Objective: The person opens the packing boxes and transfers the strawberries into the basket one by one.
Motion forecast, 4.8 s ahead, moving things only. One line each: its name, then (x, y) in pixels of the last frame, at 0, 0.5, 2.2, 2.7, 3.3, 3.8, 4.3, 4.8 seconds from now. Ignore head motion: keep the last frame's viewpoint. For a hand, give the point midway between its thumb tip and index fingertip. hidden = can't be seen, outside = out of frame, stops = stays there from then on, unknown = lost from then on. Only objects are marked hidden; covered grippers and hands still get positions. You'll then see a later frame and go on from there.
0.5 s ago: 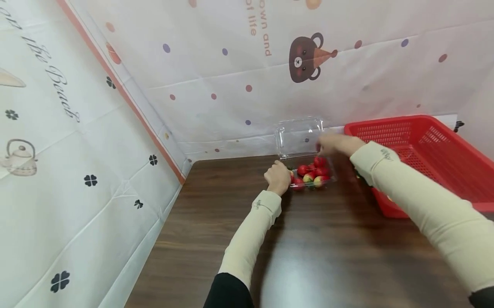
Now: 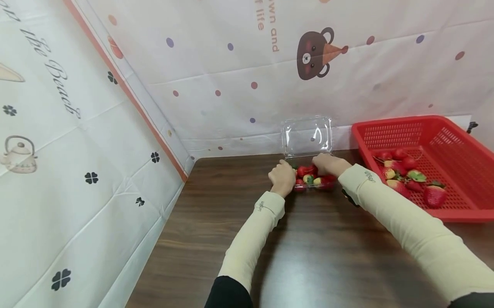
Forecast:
round red strawberry: (318, 167) (318, 163) (411, 161) (411, 161) (411, 161) (411, 161) (411, 161) hidden
red strawberry with yellow end: hidden hidden (300, 171) (300, 171) (300, 171) (298, 170) (309, 168) (319, 141)

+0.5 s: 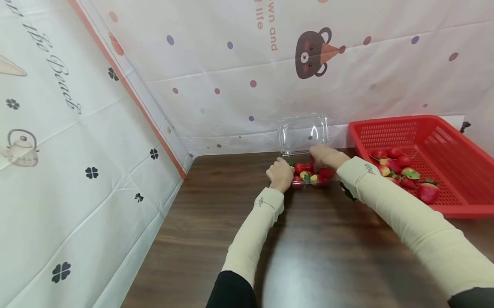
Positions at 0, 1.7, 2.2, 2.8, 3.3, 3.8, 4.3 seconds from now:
round red strawberry: (315, 160) (405, 158) (405, 158) (405, 158) (405, 158) (405, 158) hidden
red strawberry with yellow end: hidden (298, 168) (298, 168) (298, 168) (296, 168) (306, 166) (317, 139)

